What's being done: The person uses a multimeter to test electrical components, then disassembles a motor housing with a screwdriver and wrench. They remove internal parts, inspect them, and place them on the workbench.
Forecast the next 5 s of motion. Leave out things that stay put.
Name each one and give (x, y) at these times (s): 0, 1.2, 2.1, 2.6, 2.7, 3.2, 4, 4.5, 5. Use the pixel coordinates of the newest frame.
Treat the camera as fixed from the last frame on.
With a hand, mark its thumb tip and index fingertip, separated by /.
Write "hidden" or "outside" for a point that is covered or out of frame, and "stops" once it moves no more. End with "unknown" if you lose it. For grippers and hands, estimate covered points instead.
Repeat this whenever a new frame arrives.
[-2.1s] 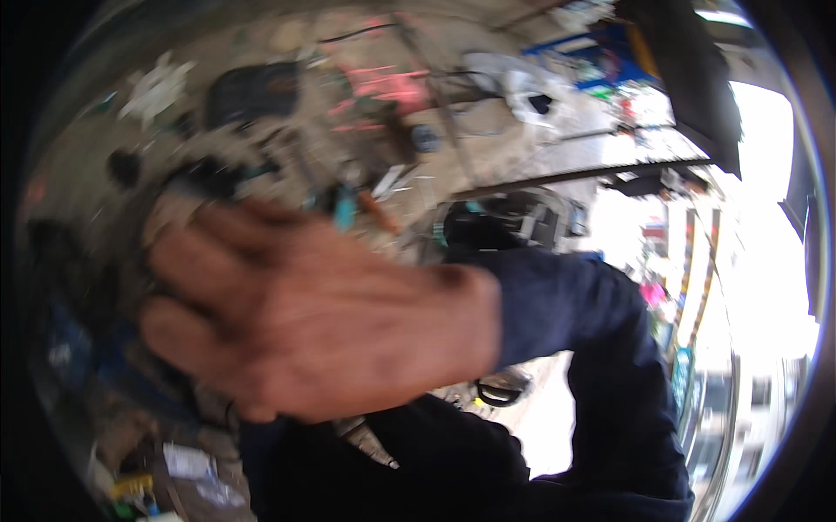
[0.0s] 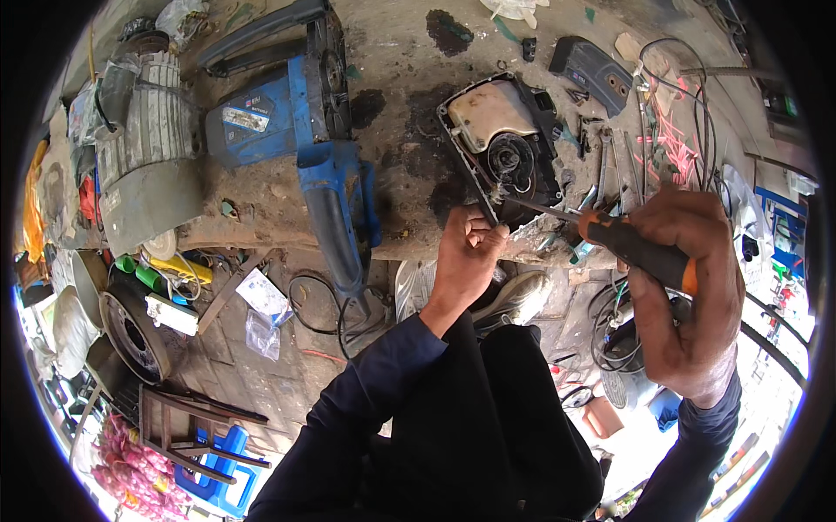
orange and black screwdriver: (619, 239) (601, 223) (566, 214) (571, 211) (578, 211) (587, 208) (596, 211) (602, 210) (608, 207)
right hand: (653, 269)/(656, 230) (639, 252)/(644, 220) (608, 234)/(600, 202) (619, 218)/(607, 180) (620, 225)/(607, 184) (624, 233)/(617, 187) (633, 234)/(627, 197) (642, 238)/(632, 190) (650, 235)/(646, 181)

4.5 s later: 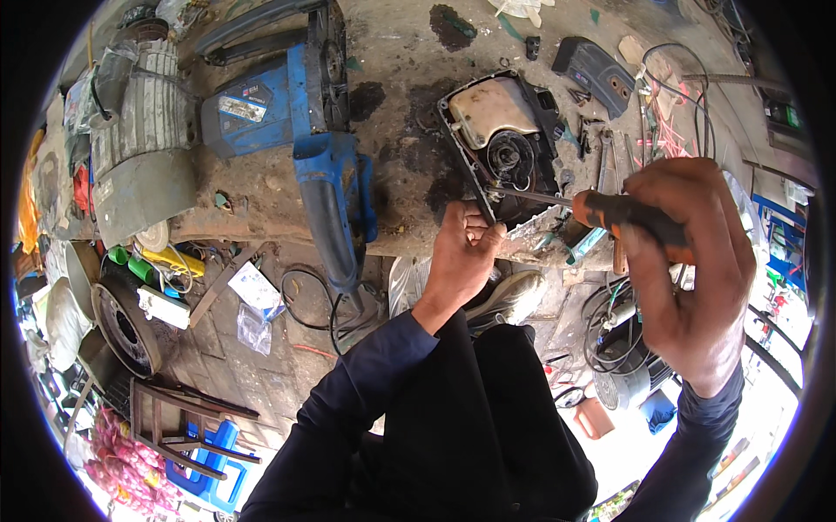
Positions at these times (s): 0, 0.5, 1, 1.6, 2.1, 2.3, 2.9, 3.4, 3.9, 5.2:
orange and black screwdriver: (606, 211) (612, 209) (631, 221) (639, 230) (679, 241) (705, 241) (670, 254) (647, 283) (630, 219) (642, 211)
left hand: (501, 228)/(486, 214) (500, 228)/(486, 214) (499, 228)/(485, 215) (497, 227)/(485, 216) (495, 228)/(483, 216) (496, 228)/(484, 215) (484, 236)/(469, 216) (437, 239)/(426, 213) (435, 236)/(430, 216) (474, 225)/(468, 212)
right hand: (645, 241)/(638, 192) (652, 239)/(651, 184) (666, 256)/(681, 222) (671, 271)/(688, 233) (704, 282)/(731, 245) (733, 277)/(754, 247) (698, 282)/(716, 258) (672, 317)/(675, 304) (639, 225)/(657, 232) (511, 213)/(519, 211)

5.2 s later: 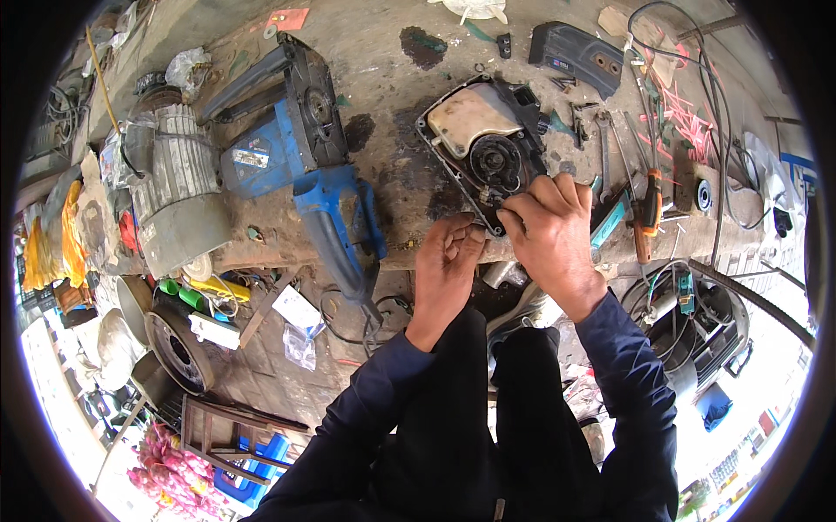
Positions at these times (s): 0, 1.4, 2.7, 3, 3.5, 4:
metal ring with wire tail: (492, 162) (492, 162) hidden (499, 344) outside outside
small metal fitting: hidden hidden (488, 243) (473, 382) outside outside
left hand: (475, 232)/(472, 220) (487, 220)/(481, 216) (482, 255)/(483, 232) (453, 403)/(471, 367) outside outside
right hand: (508, 215)/(514, 212) (501, 208)/(505, 205) (562, 275)/(555, 268) (517, 434)/(505, 454) outside outside

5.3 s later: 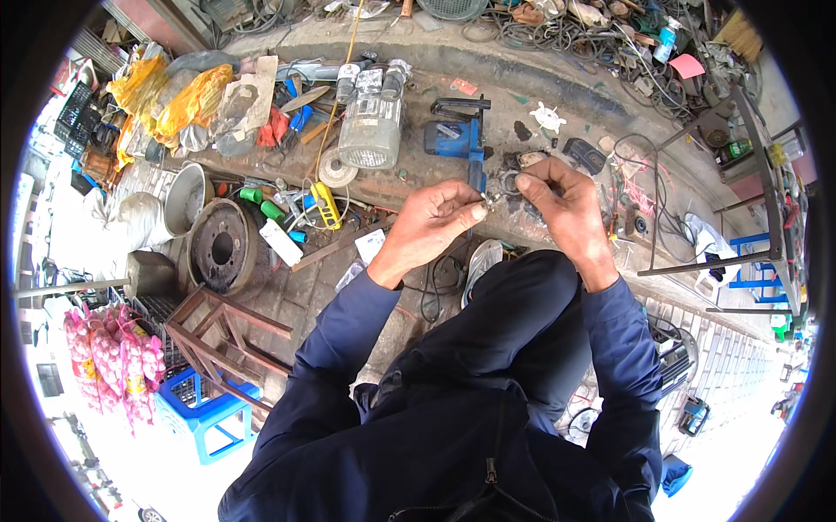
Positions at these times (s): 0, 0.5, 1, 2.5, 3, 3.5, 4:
metal ring with wire tail: (511, 183) (502, 189) (550, 152) (502, 190) (499, 191) (485, 197) (487, 192)
small metal fitting: (486, 202) (477, 204) (460, 214) (467, 212) stops
left hand: (486, 212)/(481, 210) (480, 217)/(475, 214) (457, 226)/(452, 225) (468, 223)/(466, 208) (468, 223)/(464, 212) (468, 221)/(464, 215) (466, 216)/(461, 211)
right hand: (518, 181)/(522, 183) (509, 186)/(513, 190) (555, 150)/(554, 154) (509, 192)/(518, 189) (505, 193)/(515, 191) (493, 195)/(504, 192) (493, 191)/(502, 191)

